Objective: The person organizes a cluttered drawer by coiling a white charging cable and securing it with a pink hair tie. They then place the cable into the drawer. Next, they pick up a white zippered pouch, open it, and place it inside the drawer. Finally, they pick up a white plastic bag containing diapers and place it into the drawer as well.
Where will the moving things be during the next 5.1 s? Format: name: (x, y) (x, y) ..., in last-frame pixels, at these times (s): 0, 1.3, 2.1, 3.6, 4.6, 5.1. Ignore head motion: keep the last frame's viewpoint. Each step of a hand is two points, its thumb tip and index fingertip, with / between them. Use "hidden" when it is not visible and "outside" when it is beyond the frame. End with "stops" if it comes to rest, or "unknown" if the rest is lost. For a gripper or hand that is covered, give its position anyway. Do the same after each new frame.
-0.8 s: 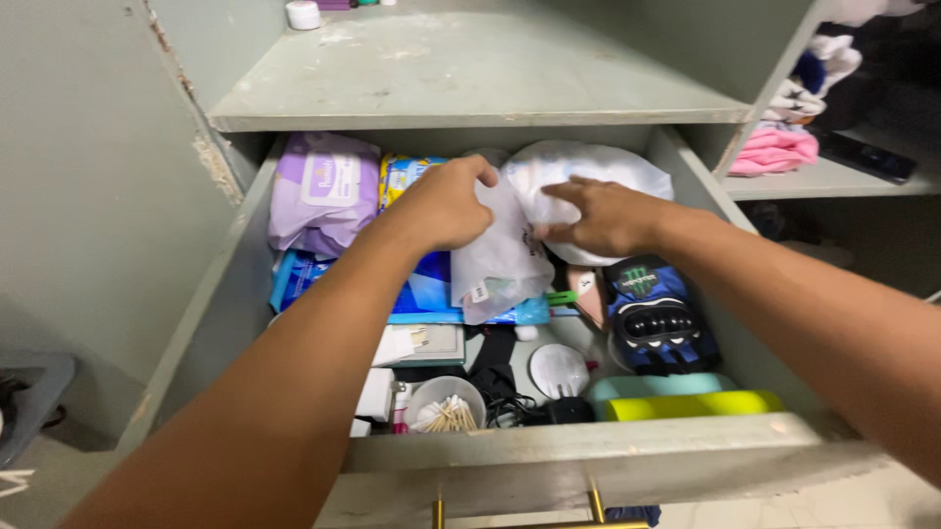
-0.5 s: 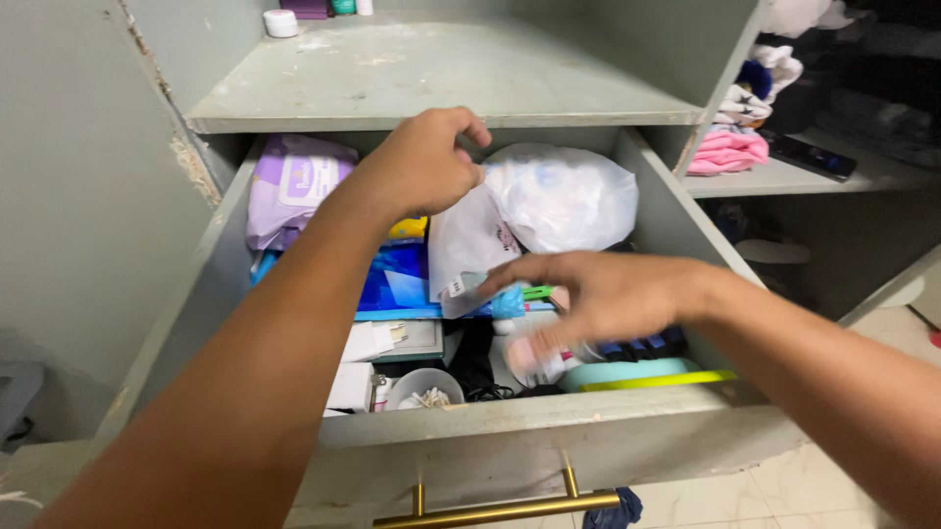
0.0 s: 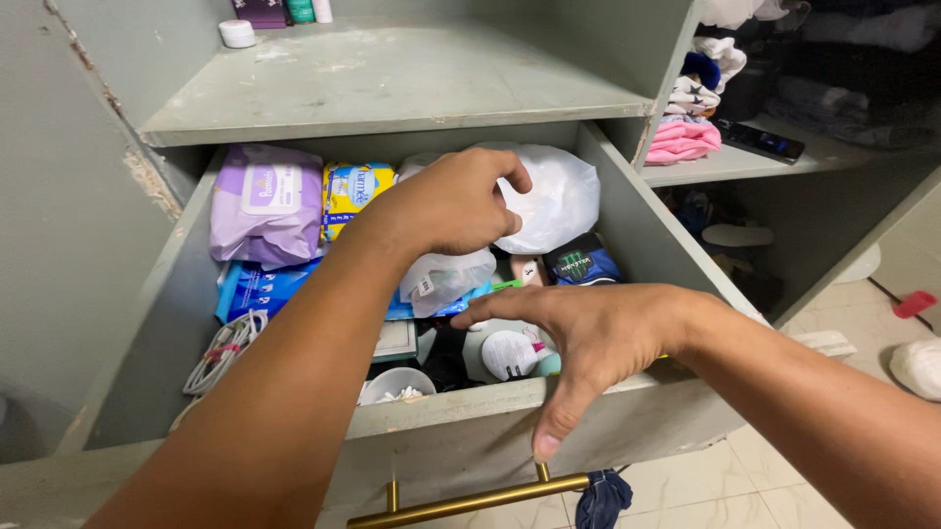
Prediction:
left hand: (512, 224)/(520, 187) (664, 213)/(688, 182) (713, 236)/(756, 216) (680, 202)/(724, 180) (465, 255)/(477, 229) outside/(237, 459)
right hand: (557, 454)/(462, 324) (687, 226)/(687, 219) (783, 235)/(788, 230) (761, 188)/(764, 181) (529, 397)/(491, 337) (286, 476)/(250, 385)

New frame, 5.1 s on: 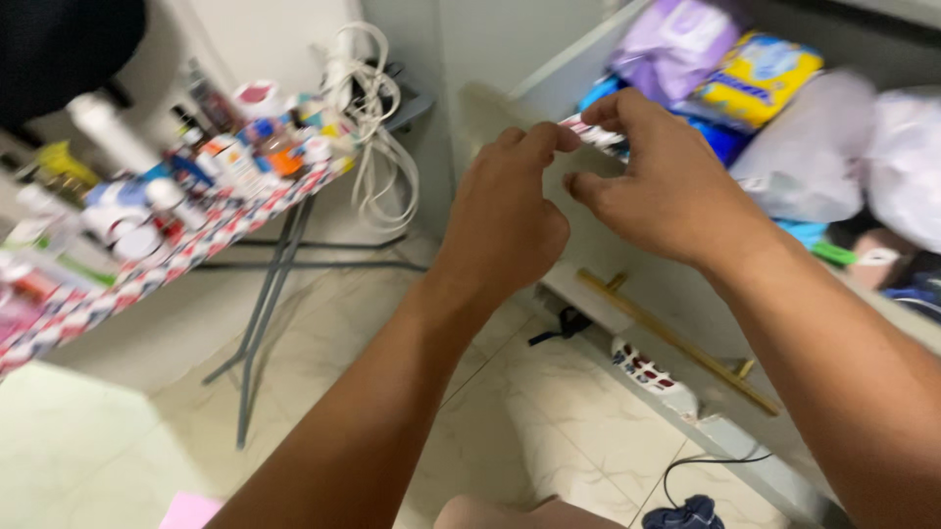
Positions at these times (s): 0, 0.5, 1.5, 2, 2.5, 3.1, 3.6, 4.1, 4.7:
grey-green drawer with gold handle: (735, 235) (735, 235) (738, 219) (672, 143) (543, 39) hidden hidden hidden hidden
white power strip with cord: (353, 103) (353, 103) (353, 103) (353, 103) (353, 103) (355, 124) (357, 129) (345, 130) (352, 142)
black adapter with cable: hidden hidden hidden hidden hidden hidden (399, 127) (392, 108) (407, 31)
left hand: (537, 204)/(568, 145) (419, 238)/(443, 183) (553, 186)/(582, 154) (442, 66)/(462, 50) (384, 72)/(400, 73) (344, 105)/(345, 96) (366, 129)/(368, 114) (355, 129)/(352, 114) (361, 139)/(360, 125)
right hand: (574, 184)/(594, 120) (491, 227)/(524, 156) (662, 229)/(687, 204) (518, 107)/(528, 64) (444, 43)/(463, 28) (419, 86)/(418, 91) (405, 117)/(408, 127) (374, 95)/(384, 115) (408, 52)/(402, 50)

